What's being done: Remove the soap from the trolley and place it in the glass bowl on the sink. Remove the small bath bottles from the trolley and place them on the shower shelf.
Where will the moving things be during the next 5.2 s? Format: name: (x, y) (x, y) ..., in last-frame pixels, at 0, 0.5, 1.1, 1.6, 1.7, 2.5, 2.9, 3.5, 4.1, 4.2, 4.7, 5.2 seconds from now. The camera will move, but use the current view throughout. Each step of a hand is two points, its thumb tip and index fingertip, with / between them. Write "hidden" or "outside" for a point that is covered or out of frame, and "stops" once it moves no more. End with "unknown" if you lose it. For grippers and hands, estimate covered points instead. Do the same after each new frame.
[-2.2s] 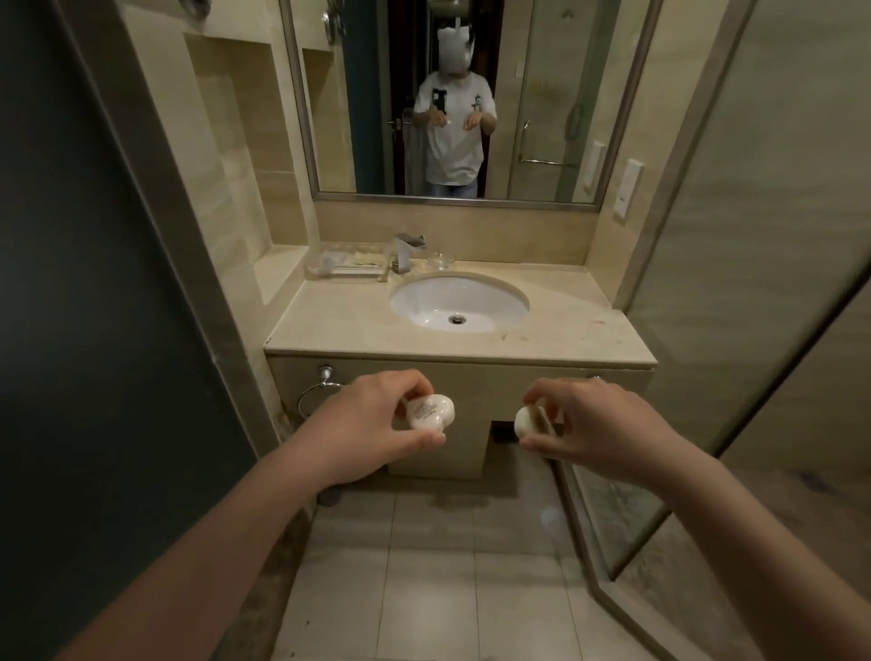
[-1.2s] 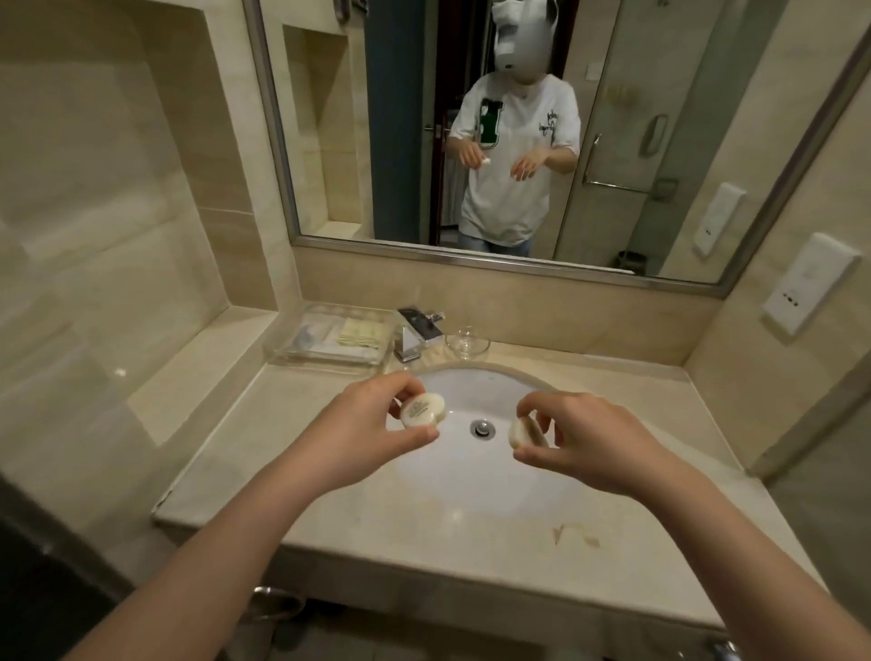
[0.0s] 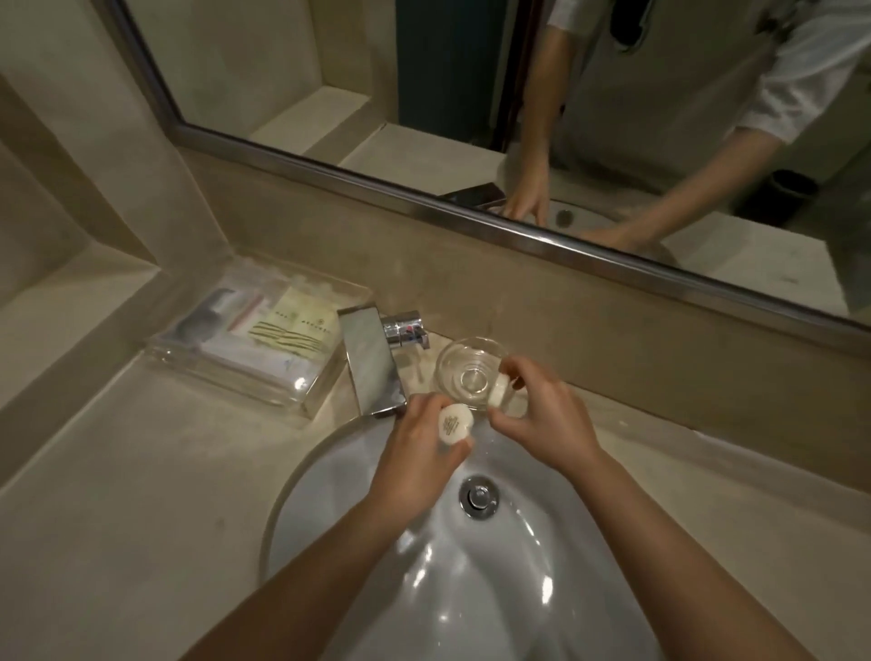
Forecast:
round white wrapped soap: (455, 424) (461, 405) (472, 382) (472, 381) (473, 383) (463, 382) (460, 373) (459, 372) (459, 372) (459, 372) hidden hidden
round white wrapped soap: (499, 391) (502, 379) (498, 385) (496, 383) (496, 382) (494, 380) (494, 376) (492, 371) (492, 371) (492, 371) hidden hidden
left hand: (473, 437)/(458, 408) (478, 414)/(465, 383) (488, 389)/(471, 362) (456, 364)/(479, 385) (456, 367)/(475, 383) (469, 394)/(460, 362) (468, 380)/(457, 352) (466, 422)/(471, 416) outside outside unknown
right hand: (491, 413)/(496, 376) (493, 394)/(499, 362) (487, 391)/(483, 362) (466, 400)/(467, 357) (465, 401)/(468, 363) (488, 390)/(491, 356) (484, 390)/(495, 363) (480, 390)/(474, 380) (122, 633)/(118, 616) outside unknown

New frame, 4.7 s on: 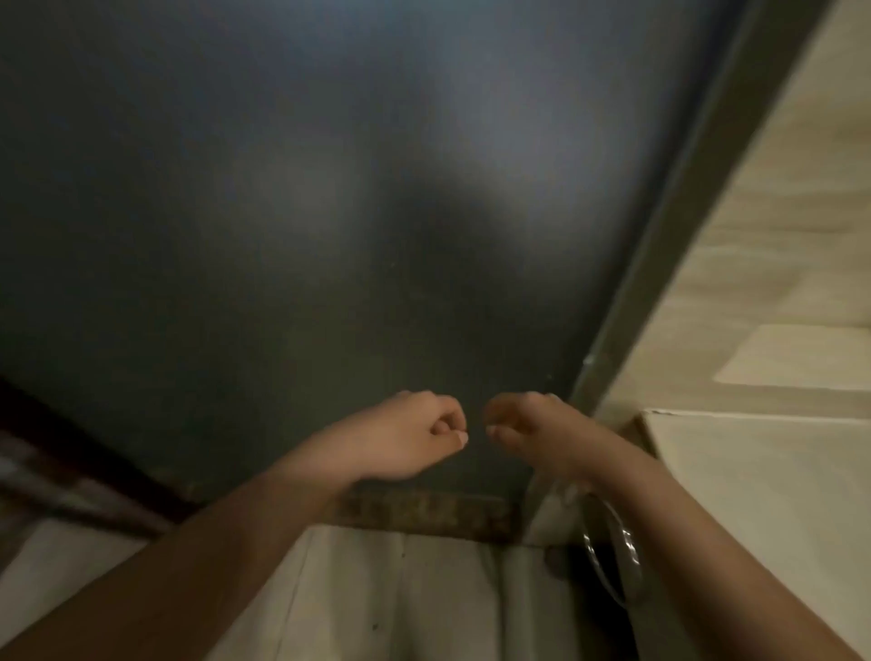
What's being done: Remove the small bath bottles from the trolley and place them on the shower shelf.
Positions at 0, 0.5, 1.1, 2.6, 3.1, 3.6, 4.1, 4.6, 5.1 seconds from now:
left hand: (472, 432)/(474, 435) (257, 478)/(262, 484) outside outside outside outside outside outside outside
right hand: (482, 425)/(479, 429) (286, 451)/(276, 461) outside outside outside outside outside outside outside

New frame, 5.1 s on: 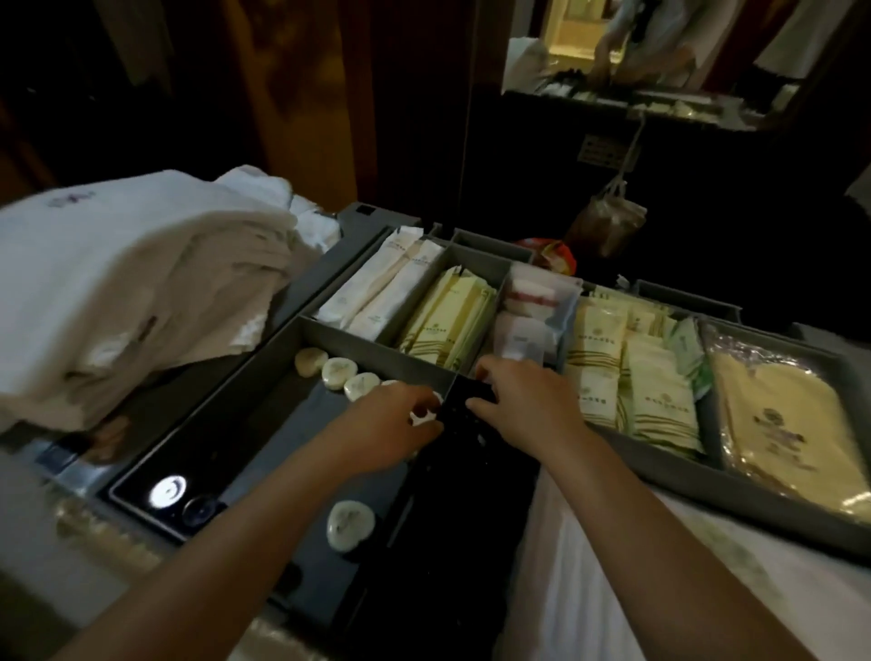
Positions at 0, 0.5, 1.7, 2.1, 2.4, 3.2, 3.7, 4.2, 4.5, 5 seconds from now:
small dark bottle with beige label: (169, 496) hidden (202, 493) outside outside hidden hidden hidden hidden hidden
small dark bottle with white label: hidden (446, 385) (280, 479) (52, 427) outside hidden hidden hidden hidden hidden
left hand: (443, 420)/(441, 409) (371, 403)/(369, 377) (197, 483)/(208, 452) outside outside unknown
right hand: (461, 389)/(474, 373) (426, 357)/(438, 342) (262, 445)/(284, 426) (3, 384)/(58, 376) outside unknown

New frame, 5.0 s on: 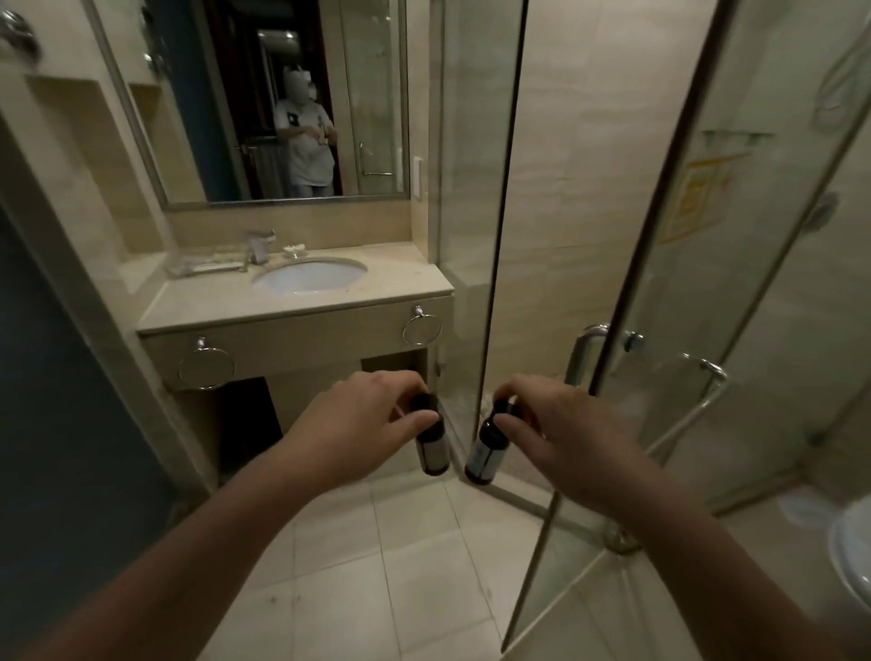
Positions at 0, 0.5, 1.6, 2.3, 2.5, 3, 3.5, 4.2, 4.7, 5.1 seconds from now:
small dark bottle with beige label: (430, 436) (386, 279) (533, 222) (640, 218) (665, 215) (691, 179) (699, 131) (735, 107) stops
small dark bottle with white label: (489, 447) (425, 284) (555, 234) (658, 222) (684, 220) (713, 187) (723, 130) (750, 106) (747, 113) (746, 113)
left hand: (441, 414)/(436, 406) (399, 278)/(399, 279) (547, 228)/(547, 231) (652, 223)/(653, 227) (674, 222)/(674, 224) (699, 183)/(699, 187) (705, 134)/(706, 137) (736, 105)/(736, 108) stops
right hand: (487, 414)/(485, 400) (439, 278)/(439, 279) (575, 233)/(574, 237) (675, 220)/(675, 223) (699, 219)/(698, 222) (724, 186)/(724, 188) (735, 127)/(733, 130) (754, 100)/(752, 103) (744, 110)/(745, 112) (738, 111)/(746, 113)

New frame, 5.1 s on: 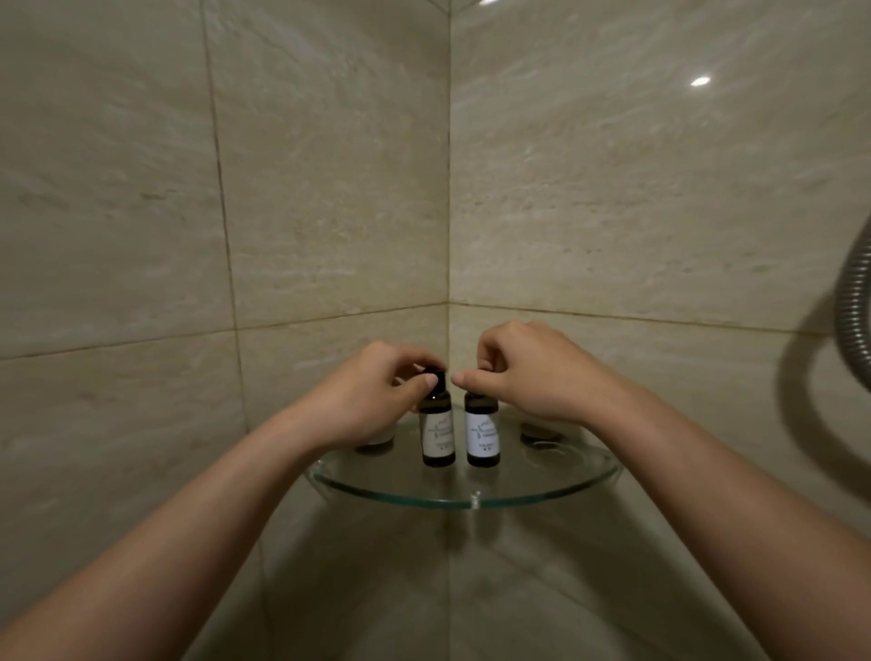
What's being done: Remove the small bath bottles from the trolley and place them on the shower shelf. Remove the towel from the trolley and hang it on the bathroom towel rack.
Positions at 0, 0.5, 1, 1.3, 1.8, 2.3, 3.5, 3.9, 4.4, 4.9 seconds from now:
small dark bottle with beige label: (437, 423) (429, 419) (424, 416) (387, 412) (387, 412) hidden hidden hidden hidden hidden
small dark bottle with white label: (482, 424) (473, 417) (463, 416) (428, 413) (428, 413) hidden hidden hidden hidden hidden
left hand: (441, 373)/(456, 367) (465, 387)/(471, 361) (458, 378)/(469, 341) (435, 377)/(445, 352) (225, 531)/(277, 494) outside unknown
right hand: (443, 371)/(482, 380) (453, 383)/(463, 373) (450, 381)/(458, 347) (442, 366)/(445, 349) (268, 470)/(279, 452) outside unknown

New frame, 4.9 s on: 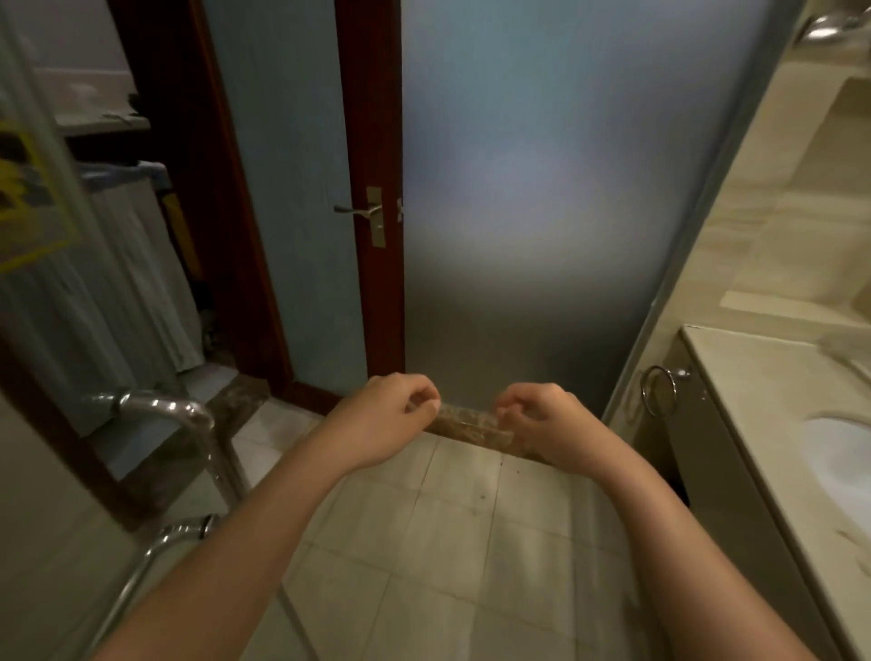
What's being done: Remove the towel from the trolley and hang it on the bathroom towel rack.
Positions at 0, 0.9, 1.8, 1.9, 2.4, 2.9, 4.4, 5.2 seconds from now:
left hand: (441, 397)/(448, 399) (408, 263)/(410, 271) (229, 226)/(235, 232) (210, 221)/(217, 226) (119, 211)/(124, 222) (52, 190)/(55, 191) outside outside
right hand: (495, 407)/(486, 410) (437, 252)/(432, 255) (262, 223)/(259, 220) (244, 217)/(242, 214) (160, 203)/(156, 201) (79, 183)/(75, 188) outside outside

